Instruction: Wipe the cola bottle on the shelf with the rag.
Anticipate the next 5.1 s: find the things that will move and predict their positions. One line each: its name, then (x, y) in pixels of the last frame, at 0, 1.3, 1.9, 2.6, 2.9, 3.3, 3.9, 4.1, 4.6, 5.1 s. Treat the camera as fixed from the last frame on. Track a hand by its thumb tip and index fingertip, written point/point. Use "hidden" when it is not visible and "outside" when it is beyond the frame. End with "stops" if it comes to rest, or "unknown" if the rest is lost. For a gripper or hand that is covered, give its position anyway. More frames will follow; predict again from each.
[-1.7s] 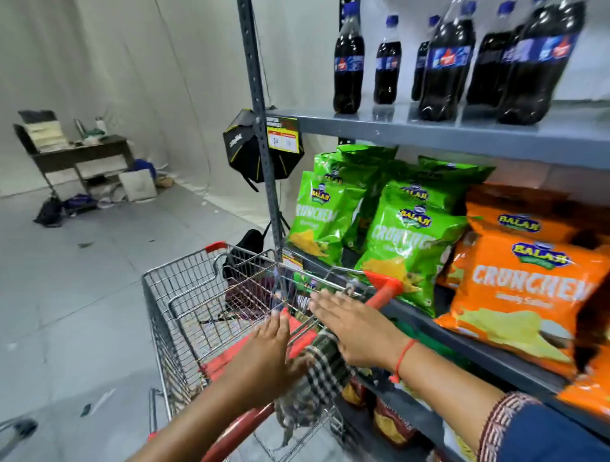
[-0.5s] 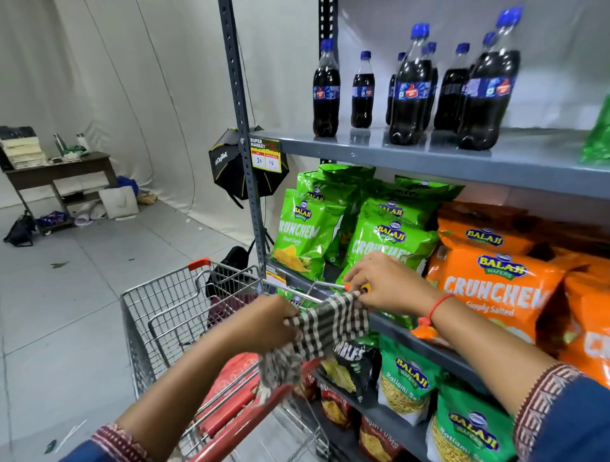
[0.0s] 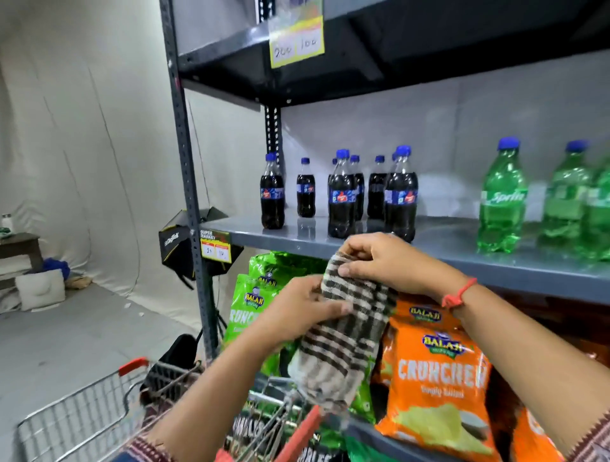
black and white checkered rag: (341, 333) (324, 217) (314, 227) (323, 220) (322, 209) (315, 208) (319, 210) (321, 211) (331, 219) (398, 199)
left hand: (351, 304)/(352, 299) (358, 146)/(369, 151) (352, 146)/(365, 154) (354, 148)/(365, 156) (353, 147)/(365, 156) (352, 147)/(363, 157) (354, 148)/(365, 155) (354, 147)/(365, 158) (354, 147)/(362, 156) (428, 119)/(427, 126)
right hand: (338, 265)/(339, 260) (320, 230)/(333, 194) (334, 198)/(327, 161) (332, 193)/(334, 187) (321, 223)/(333, 198) (337, 199)/(332, 164) (339, 202)/(334, 169) (335, 203)/(335, 167) (339, 262)/(338, 243) (397, 233)/(409, 200)

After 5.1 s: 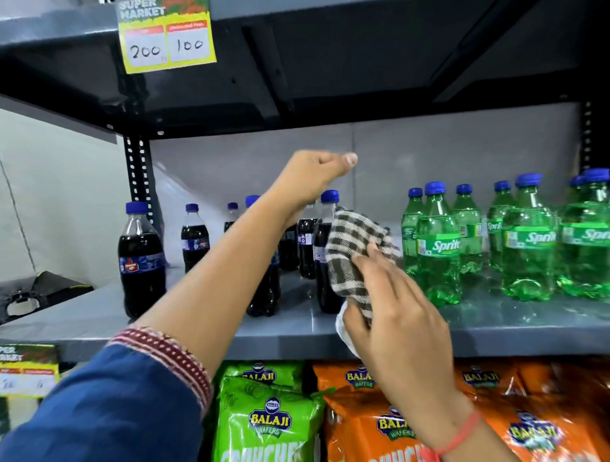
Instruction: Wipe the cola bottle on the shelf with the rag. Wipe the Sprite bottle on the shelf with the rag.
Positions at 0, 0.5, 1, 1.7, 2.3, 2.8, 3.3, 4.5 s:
black and white checkered rag: (355, 267) (330, 257) (326, 248) (326, 263) (333, 273) (449, 315) (431, 295) (436, 312)
left hand: (359, 159)/(354, 167) (349, 187)/(350, 196) (349, 186)/(348, 194) (348, 187)/(351, 195) (348, 186)/(352, 195) (400, 129)/(373, 162) (445, 177)/(450, 182) (448, 179)/(452, 184)
right hand: (349, 308)/(356, 261) (312, 268)/(346, 217) (314, 265)/(350, 217) (313, 256)/(338, 197) (338, 288)/(323, 238) (440, 312)/(436, 258) (432, 246)/(462, 202) (467, 283)/(454, 229)

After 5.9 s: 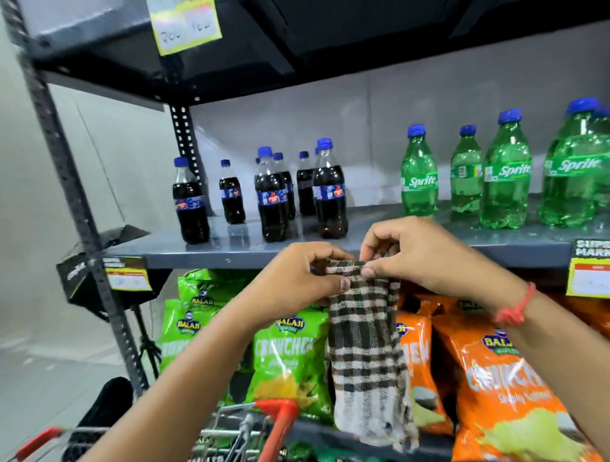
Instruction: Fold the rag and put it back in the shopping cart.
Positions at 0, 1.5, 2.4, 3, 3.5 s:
black and white checkered rag: (367, 352) outside outside outside outside
left hand: (347, 287)/(361, 270) (257, 406)/(244, 373) outside outside outside
right hand: (356, 279)/(360, 269) (252, 443)/(245, 439) outside outside outside

